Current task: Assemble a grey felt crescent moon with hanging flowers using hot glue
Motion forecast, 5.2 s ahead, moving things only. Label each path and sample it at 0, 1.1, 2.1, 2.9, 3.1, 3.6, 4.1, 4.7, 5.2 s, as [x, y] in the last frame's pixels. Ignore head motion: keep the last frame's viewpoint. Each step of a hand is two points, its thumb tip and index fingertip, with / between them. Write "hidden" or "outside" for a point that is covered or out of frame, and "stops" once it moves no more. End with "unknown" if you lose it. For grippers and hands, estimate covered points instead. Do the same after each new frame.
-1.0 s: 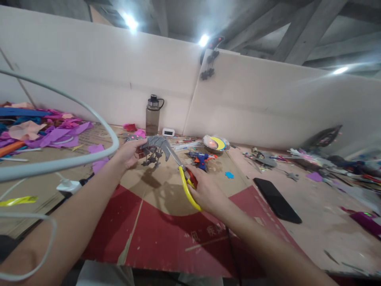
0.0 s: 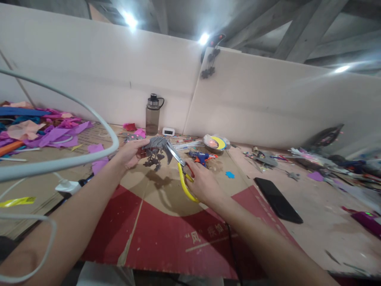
scissors with yellow and red handles: [182, 165] [182, 165] [181, 166] [179, 165] [178, 164] [184, 163] [170, 199] stops
grey felt crescent moon with hanging flowers: [159, 145] [159, 146] [160, 148] [159, 149] [158, 149] [157, 149] [156, 147] [164, 161] [167, 167]
left hand: [150, 142]/[150, 142] [151, 142]/[153, 143] [153, 144]/[154, 146] [156, 144]/[156, 148] [156, 144]/[156, 148] [148, 142]/[148, 144] [146, 139]/[146, 140] [157, 151]/[158, 154] [162, 156]/[161, 161]
right hand: [186, 176]/[184, 165] [187, 176]/[183, 164] [185, 176]/[180, 166] [184, 174]/[180, 165] [184, 173]/[181, 165] [187, 173]/[183, 164] [181, 195]/[171, 187] [172, 158]/[170, 151] [179, 155]/[181, 157]

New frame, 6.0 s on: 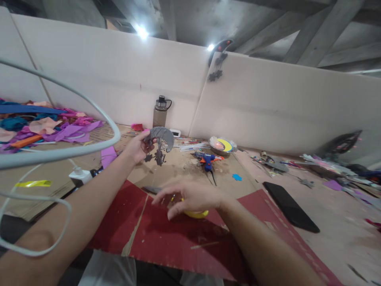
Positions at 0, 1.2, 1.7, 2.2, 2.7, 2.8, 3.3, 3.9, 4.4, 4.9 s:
grey felt crescent moon with hanging flowers: [162, 135] [182, 142] [184, 142] [185, 141] stops
left hand: [150, 132]/[152, 133] [165, 137]/[178, 145] [167, 140]/[180, 152] [170, 143]/[176, 152] [169, 144]/[168, 149] [169, 145]/[167, 150] [171, 146]/[169, 150] [180, 163]/[180, 159] stops
right hand: [169, 215]/[155, 208] [191, 153]/[189, 155] [192, 152]/[191, 154] [194, 151]/[192, 154] [196, 150]/[195, 153] stops

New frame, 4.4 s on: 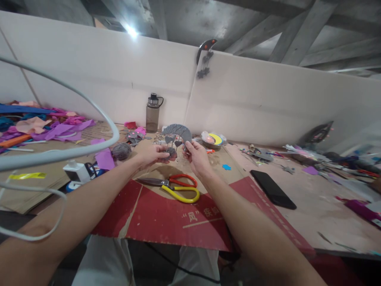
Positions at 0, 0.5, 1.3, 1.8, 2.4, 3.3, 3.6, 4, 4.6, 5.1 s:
grey felt crescent moon with hanging flowers: [177, 131] [177, 131] [174, 139] [174, 135] [166, 126] [168, 125] [168, 125] [169, 126] [173, 129] [173, 131]
left hand: [172, 155]/[175, 152] [172, 156]/[174, 151] [178, 143]/[177, 145] [166, 138]/[167, 140] [157, 128]/[157, 129] [157, 128]/[156, 129] [156, 128]/[156, 129] [157, 129]/[157, 130] [162, 133]/[162, 133] [164, 135]/[163, 136]
right hand: [186, 142]/[186, 146] [186, 142]/[186, 145] [178, 146]/[176, 146] [174, 148]/[170, 142] [180, 146]/[180, 143] [175, 153]/[174, 148] [175, 156]/[174, 148] [180, 149]/[179, 143] [186, 141]/[185, 144] [188, 142]/[186, 145]

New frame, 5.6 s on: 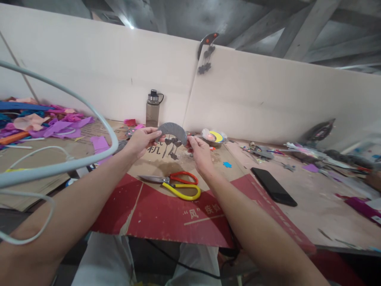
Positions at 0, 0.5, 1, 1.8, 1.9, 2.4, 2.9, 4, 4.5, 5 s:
right hand: [190, 137]/[185, 141] [185, 140]/[184, 144] [190, 137]/[184, 142] [183, 141]/[179, 145] [186, 139]/[180, 143] [185, 141]/[183, 145] [186, 140]/[184, 145] [186, 141]/[184, 145] [176, 147]/[179, 142] [171, 162]/[167, 148]

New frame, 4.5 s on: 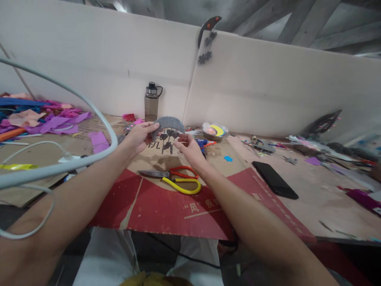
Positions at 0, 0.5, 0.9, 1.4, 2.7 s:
grey felt crescent moon with hanging flowers: [170, 125] [169, 119] stops
right hand: [175, 142]/[179, 136] [171, 156]/[166, 142] [167, 152]/[166, 148] [171, 149]/[171, 149] [176, 145]/[177, 140]

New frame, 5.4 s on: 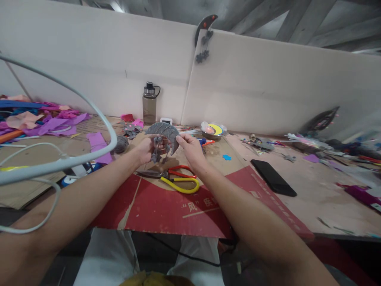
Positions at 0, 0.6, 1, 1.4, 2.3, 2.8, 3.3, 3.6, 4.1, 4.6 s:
grey felt crescent moon with hanging flowers: [164, 131] [168, 130] [169, 131] [169, 131] [169, 130] [171, 128] [175, 126] [175, 125] [173, 127] [171, 131]
left hand: [162, 138]/[163, 140] [157, 124]/[160, 126] [157, 126]/[160, 127] [161, 128]/[162, 131] [166, 136]/[170, 136] [163, 130]/[173, 139] [162, 127]/[172, 143] [163, 128]/[172, 144] [155, 123]/[160, 130] [161, 131]/[160, 134]
right hand: [176, 137]/[175, 143] [181, 135]/[180, 141] [181, 134]/[181, 140] [181, 134]/[181, 140] [182, 132]/[180, 137] [184, 132]/[183, 136] [187, 130]/[186, 136] [188, 130]/[186, 135] [186, 131]/[185, 136] [183, 134]/[182, 138]

